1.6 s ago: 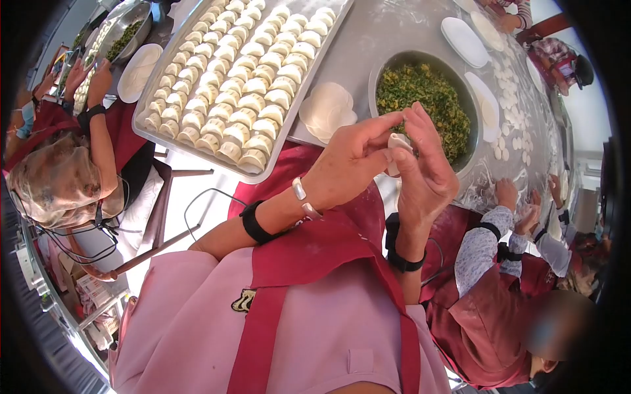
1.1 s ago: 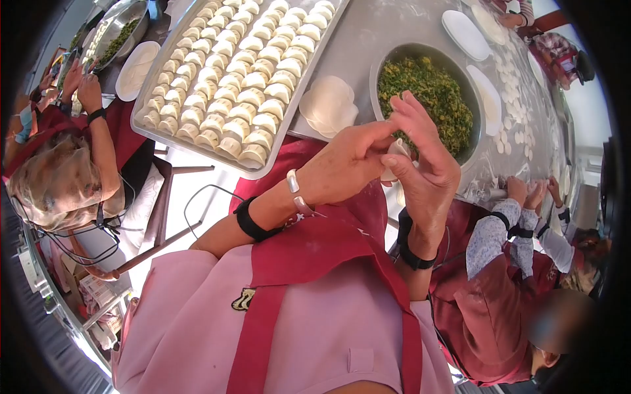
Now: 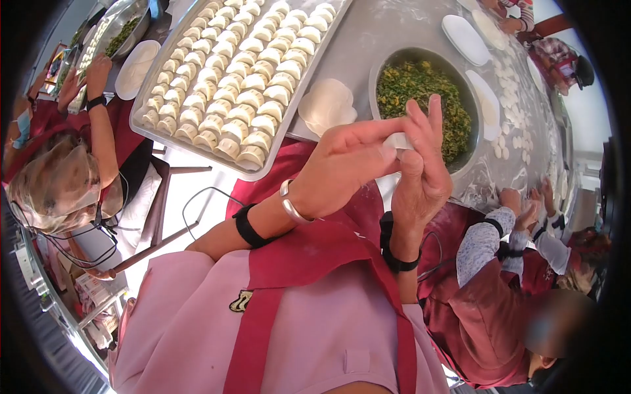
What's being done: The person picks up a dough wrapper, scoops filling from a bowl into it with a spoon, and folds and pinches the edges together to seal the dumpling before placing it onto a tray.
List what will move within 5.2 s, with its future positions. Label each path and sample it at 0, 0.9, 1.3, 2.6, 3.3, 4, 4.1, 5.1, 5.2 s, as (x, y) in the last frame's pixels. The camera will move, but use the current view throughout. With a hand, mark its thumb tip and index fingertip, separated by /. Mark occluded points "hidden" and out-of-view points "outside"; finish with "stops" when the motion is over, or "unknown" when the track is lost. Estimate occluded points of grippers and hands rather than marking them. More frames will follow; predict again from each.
crescent dumpling: (398, 144) (398, 139) (391, 146) (387, 157) (380, 167) (390, 155) (393, 159) (373, 6) outside
left hand: (388, 144)/(408, 127) (382, 137)/(405, 113) (381, 137)/(407, 118) (371, 129)/(402, 138) (374, 132)/(401, 152) (376, 125)/(403, 136) (379, 128)/(406, 137) (376, 12)/(382, 2) outside
right hand: (405, 148)/(403, 119) (404, 140)/(417, 122) (399, 147)/(407, 134) (389, 148)/(395, 136) (376, 152)/(378, 142) (384, 144)/(387, 124) (388, 148)/(392, 125) (456, 182)/(450, 159) (454, 178)/(450, 159)

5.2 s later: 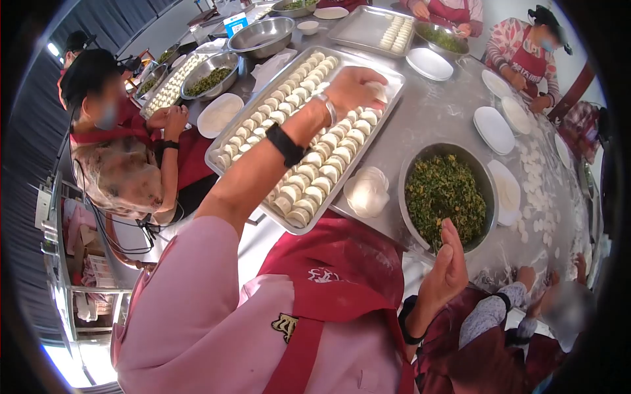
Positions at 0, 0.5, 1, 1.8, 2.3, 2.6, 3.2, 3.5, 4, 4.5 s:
crescent dumpling: (377, 93) (365, 98) (360, 106) stops
round dough wrapper / dumpling: hidden hidden hidden (371, 199) (385, 203) (393, 241) (398, 244) (396, 238) (396, 211) (398, 207)
flat metal filling spoon: hidden (435, 250) (435, 250) (435, 250) (435, 250) (435, 250) (435, 250) (430, 242) (458, 236) (457, 225)
left hand: (381, 92)/(387, 85) (365, 94)/(370, 94) (358, 100)/(365, 100) (381, 200)/(386, 197) (384, 207)/(390, 202) (399, 243)/(413, 221) (396, 231)/(402, 228) (397, 232)/(405, 227) (394, 201)/(405, 204) (395, 192)/(406, 198)
right hand: (447, 244)/(447, 231) (477, 237)/(471, 230) (471, 236)/(467, 228) (433, 265)/(446, 248) (429, 262)/(445, 244) (409, 244)/(412, 234) (435, 269)/(447, 251) (434, 242)/(438, 235) (469, 233)/(468, 232) (468, 224)/(466, 221)

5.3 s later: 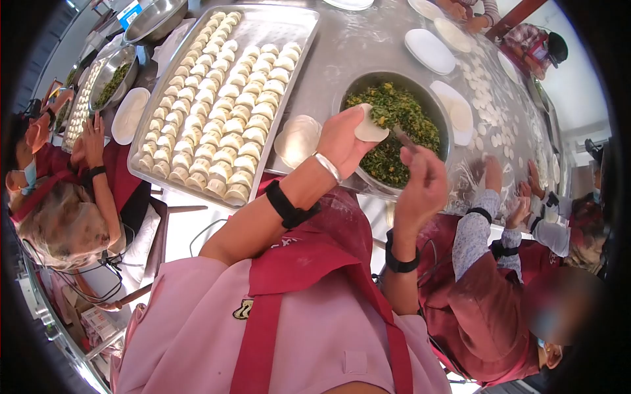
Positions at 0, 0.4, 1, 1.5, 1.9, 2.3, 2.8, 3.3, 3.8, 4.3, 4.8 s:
round dough wrapper / dumpling: (371, 123) (360, 130) (352, 151) (352, 158) (351, 158) (351, 153) (368, 171) (373, 175) (371, 160) (373, 161) (383, 138)
flat metal filling spoon: (404, 139) (395, 146) (397, 159) (393, 164) (392, 165) (409, 180) hidden hidden hidden hidden hidden
left hand: (362, 107)/(375, 107) (344, 110)/(366, 111) (337, 125)/(361, 132) (338, 131)/(361, 139) (338, 132)/(361, 140) (344, 138)/(360, 137) (358, 159)/(377, 153) (379, 179)/(394, 164) (372, 171)/(382, 145) (374, 172)/(383, 149) (376, 146)/(379, 123)
right hand: (416, 154)/(418, 150) (410, 172)/(413, 164) (424, 164)/(418, 160) (418, 163)/(412, 158) (416, 164)/(410, 161) (416, 186)/(417, 181) (371, 190)/(378, 182) (386, 169)/(392, 161) (385, 163)/(392, 153) (385, 168)/(392, 157) (393, 161)/(414, 136)

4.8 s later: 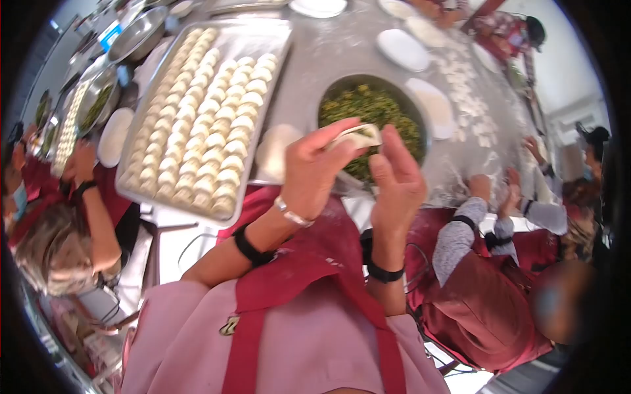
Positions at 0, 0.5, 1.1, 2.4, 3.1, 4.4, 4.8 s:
round dough wrapper / dumpling: (358, 137) (359, 146) (355, 155) (345, 176) (339, 178) (318, 208) (318, 226)
left hand: (350, 144)/(353, 123) (355, 152)/(358, 131) (353, 161)/(357, 139) (349, 176)/(364, 153) (338, 190)/(346, 157) (319, 210)/(330, 175) (323, 216)/(330, 183)
right hand: (370, 158)/(389, 132) (370, 153)/(376, 141) (361, 159)/(371, 139) (343, 180)/(348, 160) (343, 177)/(350, 165) (307, 208)/(309, 184) (306, 215)/(311, 203)

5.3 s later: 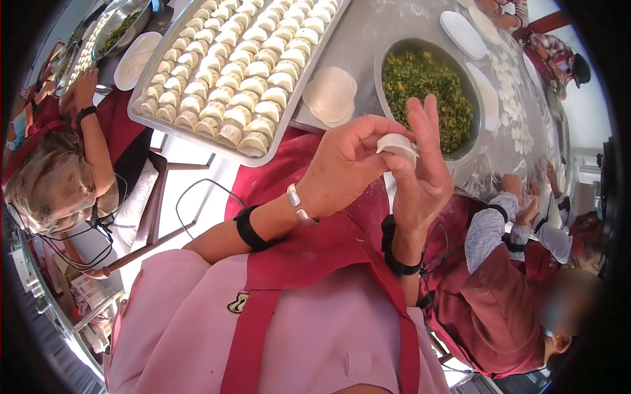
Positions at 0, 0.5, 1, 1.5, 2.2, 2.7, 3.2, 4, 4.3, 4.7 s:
round dough wrapper / dumpling: (397, 147) (398, 142) (401, 142) (398, 144) (394, 151) (419, 121) (411, 146) (405, 151) (404, 156) (417, 135)
left hand: (399, 157)/(404, 126) (379, 127)/(404, 116) (385, 142)/(406, 116) (383, 136)/(408, 123) (392, 114)/(420, 131) (409, 105)/(430, 114) (403, 100)/(428, 123) (407, 102)/(427, 140) (408, 106)/(431, 144) (403, 107)/(427, 123)
right hand: (395, 143)/(403, 116) (398, 143)/(408, 109) (405, 147)/(418, 130) (404, 145)/(414, 127) (399, 151)/(404, 140) (419, 126)/(424, 118) (410, 126)/(414, 118) (402, 133)/(407, 128) (397, 136)/(401, 130) (405, 141)/(425, 106)

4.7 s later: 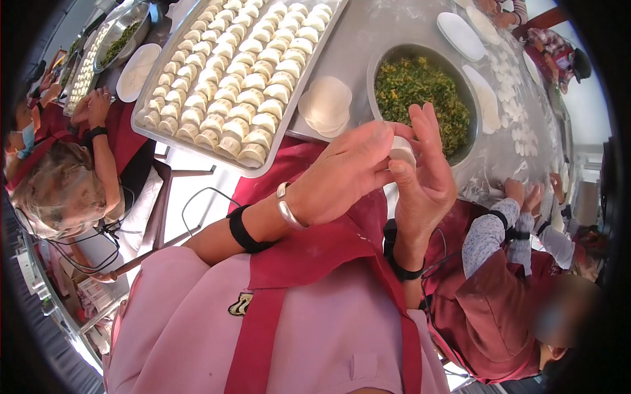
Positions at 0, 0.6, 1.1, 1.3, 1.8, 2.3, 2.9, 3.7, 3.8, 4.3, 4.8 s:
round dough wrapper / dumpling: (401, 151) (409, 175) (408, 159) (439, 154) (425, 166) (430, 146) outside (328, 6) (328, 7) (333, 2) (333, 2)
left hand: (385, 124)/(413, 137) (391, 152)/(428, 160) (409, 130)/(433, 137) (445, 148)/(450, 139) (445, 131)/(466, 146) (453, 113)/(464, 126) outside (328, 1)/outside (328, 3)/(333, 2) (335, 51)/(343, 48) (335, 107)/(336, 97)
right hand: (390, 156)/(410, 121) (402, 184)/(407, 143) (398, 163)/(422, 111) (423, 170)/(449, 124) (421, 157)/(424, 139) (453, 132)/(450, 94) (474, 152)/(464, 140) (472, 148)/(464, 139) (472, 154)/(466, 142) (375, 159)/(376, 140) (441, 198)/(444, 188)

